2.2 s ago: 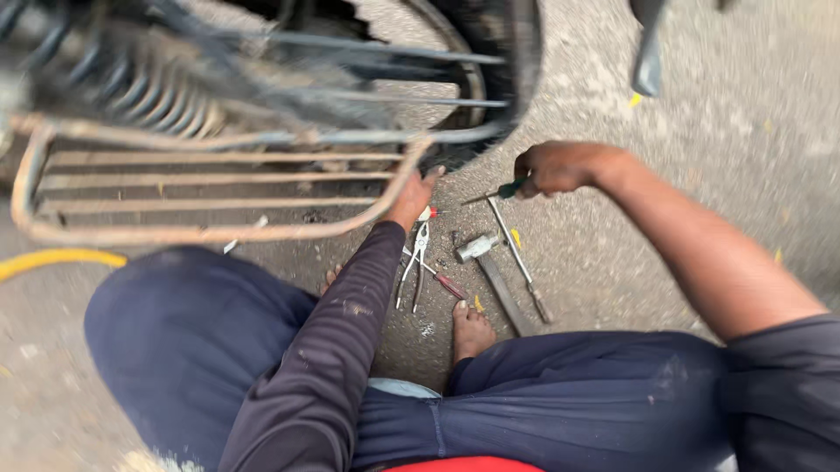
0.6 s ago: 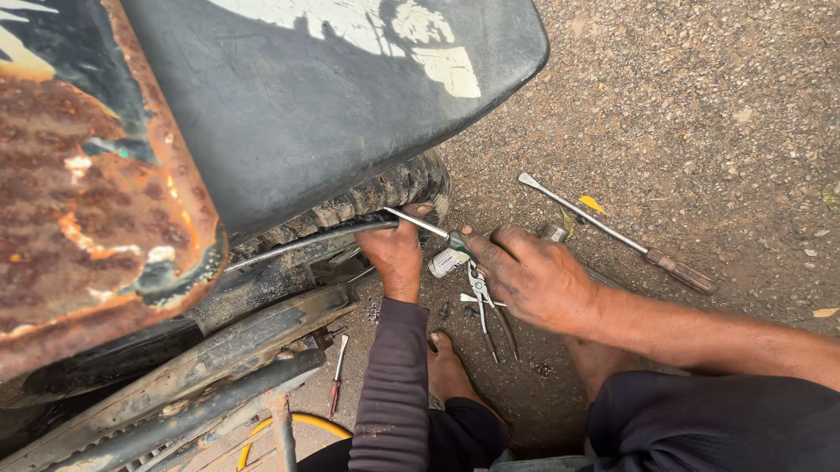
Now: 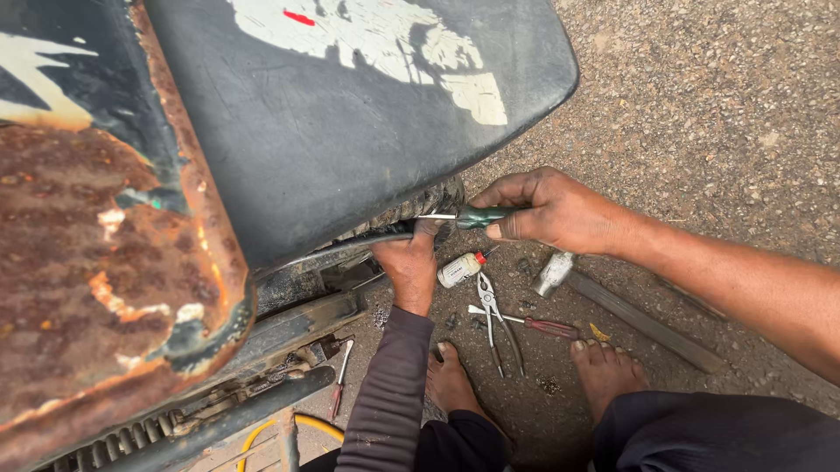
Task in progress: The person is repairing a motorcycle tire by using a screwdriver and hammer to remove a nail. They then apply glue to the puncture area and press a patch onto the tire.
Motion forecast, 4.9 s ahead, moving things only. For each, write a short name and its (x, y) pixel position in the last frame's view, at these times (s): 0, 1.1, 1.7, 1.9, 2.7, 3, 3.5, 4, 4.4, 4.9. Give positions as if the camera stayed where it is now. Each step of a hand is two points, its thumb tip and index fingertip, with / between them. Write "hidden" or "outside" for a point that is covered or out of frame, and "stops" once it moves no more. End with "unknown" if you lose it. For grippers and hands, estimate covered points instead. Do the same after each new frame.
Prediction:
green-handled screwdriver: (466, 216) hidden hidden hidden hidden hidden (488, 227) (469, 240) (469, 240) (458, 227)
left hand: (436, 208)/(424, 223) (417, 207)/(416, 218) (429, 217)/(421, 219) (429, 215)/(420, 218) (431, 218)/(422, 222) (430, 219)/(420, 223) (428, 215)/(418, 215) (430, 219)/(427, 218) (428, 212)/(408, 218) (422, 216)/(409, 222)
right hand: (491, 235)/(474, 209) (406, 310)/(406, 290) (405, 274)/(415, 243) (276, 355)/(353, 315) (334, 334)/(342, 266) (319, 317)/(321, 279) (534, 246)/(531, 231) (509, 271)/(479, 223) (502, 270)/(479, 227) (499, 250)/(470, 216)

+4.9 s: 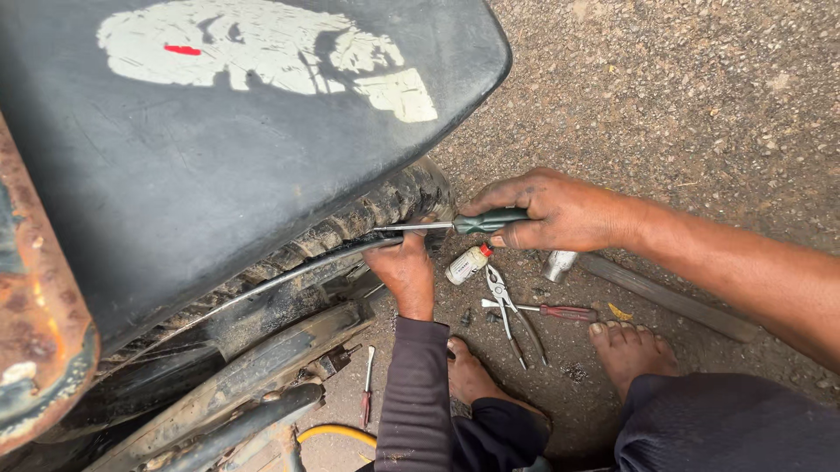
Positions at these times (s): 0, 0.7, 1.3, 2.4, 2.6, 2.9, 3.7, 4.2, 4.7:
green-handled screwdriver: (454, 226) (450, 256) (447, 241) hidden hidden hidden (448, 248) (448, 207) (435, 238)
left hand: (421, 217)/(410, 224) (427, 216)/(421, 222) (424, 206)/(418, 220) (415, 220)/(416, 229) (418, 220)/(419, 226) (422, 222)/(421, 227) (434, 236)/(427, 230) (427, 215)/(408, 219) (420, 221)/(417, 227)
right hand: (497, 246)/(466, 213) (479, 290)/(462, 256) (475, 266)/(456, 239) (453, 277)/(450, 259) (392, 312)/(392, 289) (399, 317)/(401, 300) (462, 268)/(460, 252) (462, 225)/(461, 196) (461, 258)/(449, 224)

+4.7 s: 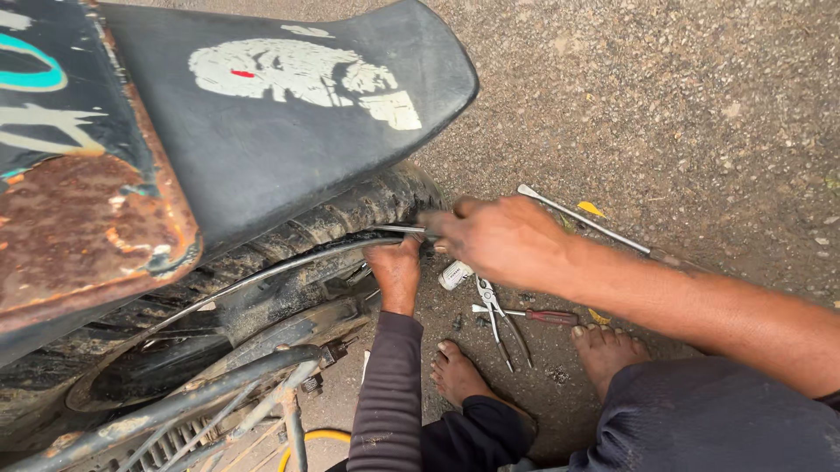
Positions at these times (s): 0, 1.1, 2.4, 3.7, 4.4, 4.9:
green-handled screwdriver: (423, 231) (488, 245) (567, 330) stops
long wooden-handled tire lever: (614, 236) (614, 236) (524, 247) (489, 286) (497, 258) (416, 328)
left hand: (416, 228)/(413, 234) (423, 226)/(409, 239) (399, 247)/(374, 245) (440, 244)/(453, 256) (418, 229)/(443, 235) (366, 244)/(403, 251)
right hand: (449, 253)/(438, 224) (501, 271)/(493, 238) (549, 251)/(542, 257) (521, 338)/(548, 355) (554, 309)/(549, 284) outside/(491, 467)

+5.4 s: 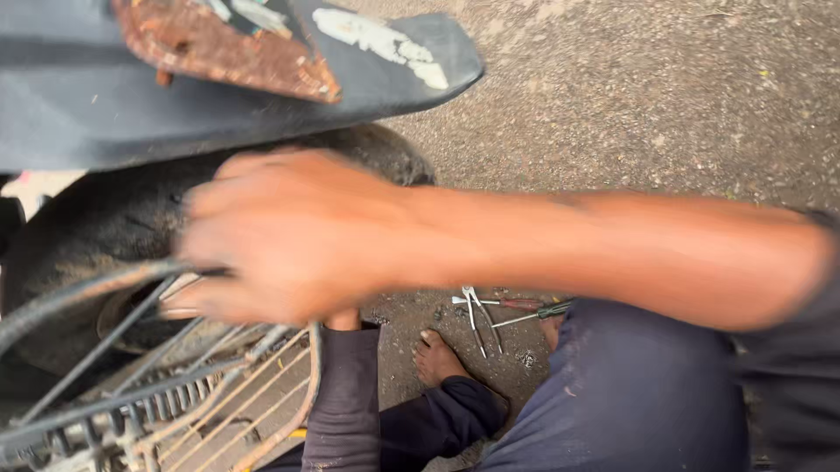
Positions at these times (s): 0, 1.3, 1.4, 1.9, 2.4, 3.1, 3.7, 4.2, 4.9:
long wooden-handled tire lever: hidden hidden hidden (318, 156) (325, 154) (302, 193) (391, 251) (362, 234) (310, 221)
hammer with wooden handle: (595, 290) (595, 290) (590, 289) (593, 193) (565, 173) (405, 60) (453, 118) (555, 89) (326, 178)
left hand: (375, 228)/(376, 227) (360, 199)/(344, 157) (366, 185)/(349, 151) (375, 160)/(360, 154) (369, 170)/(361, 164) (349, 182)/(331, 178) (418, 243)/(401, 233) (416, 227)/(383, 211) (362, 214)/(353, 191)

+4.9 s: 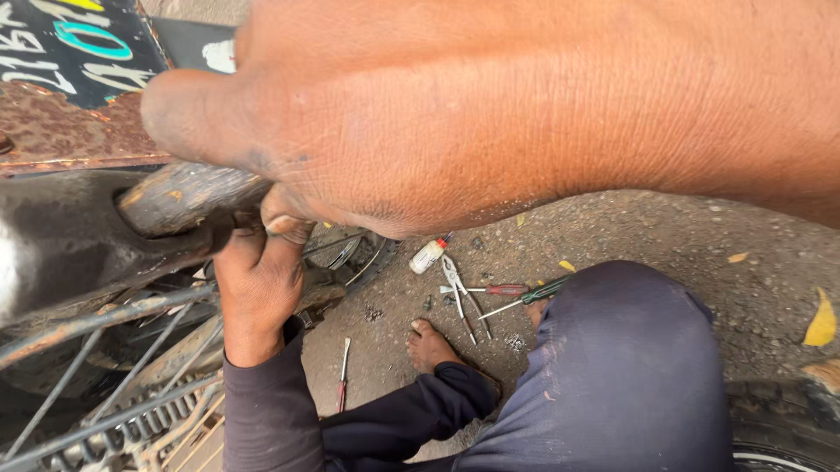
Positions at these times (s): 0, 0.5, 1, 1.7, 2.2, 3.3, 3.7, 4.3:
long wooden-handled tire lever: (249, 218) (243, 242) (269, 351) (473, 285) stops
hammer with wooden handle: (197, 194) (312, 181) (533, 97) (599, 174) stops
left hand: (305, 208)/(295, 182) (291, 218)/(277, 211) (332, 296)/(327, 280) (448, 259)/(417, 229) (384, 202)/(381, 212) (393, 195)/(382, 198) (396, 200)/(386, 207) (403, 243)/(382, 229)
right hand: (261, 224)/(236, 138) (356, 211)/(305, 104) (505, 77)/(505, 79) (412, 231)/(383, 188) (393, 237)/(392, 218) (404, 220)/(396, 197) (404, 218)/(389, 192) (493, 240)/(491, 230)

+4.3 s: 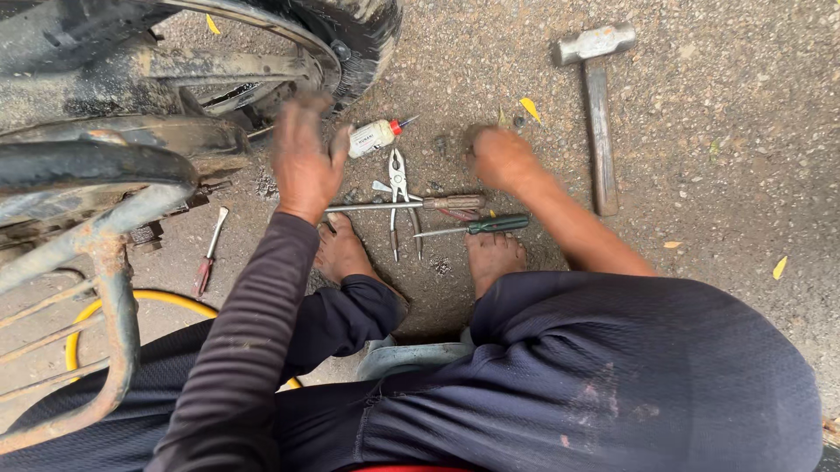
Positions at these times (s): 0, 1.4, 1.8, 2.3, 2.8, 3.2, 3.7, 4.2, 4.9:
white glue bottle with red cap: (373, 136) (373, 136) (373, 136) (382, 151) (421, 135) stops
small black rubber patch: hidden hidden (477, 112) (453, 124) (452, 120) stops
left hand: (347, 128)/(321, 98) (411, 198)/(430, 158) (363, 174)/(352, 128) (382, 168)/(362, 137) (418, 157)/(404, 115) (414, 159)/(405, 117) stops
right hand: (462, 157)/(462, 143) (394, 190)/(384, 175) (469, 115)/(469, 102) (458, 137)/(450, 119) (452, 134)/(449, 115) (453, 133)/(448, 114) (452, 132)/(445, 115) (459, 122)/(449, 114) (460, 118)/(449, 110)

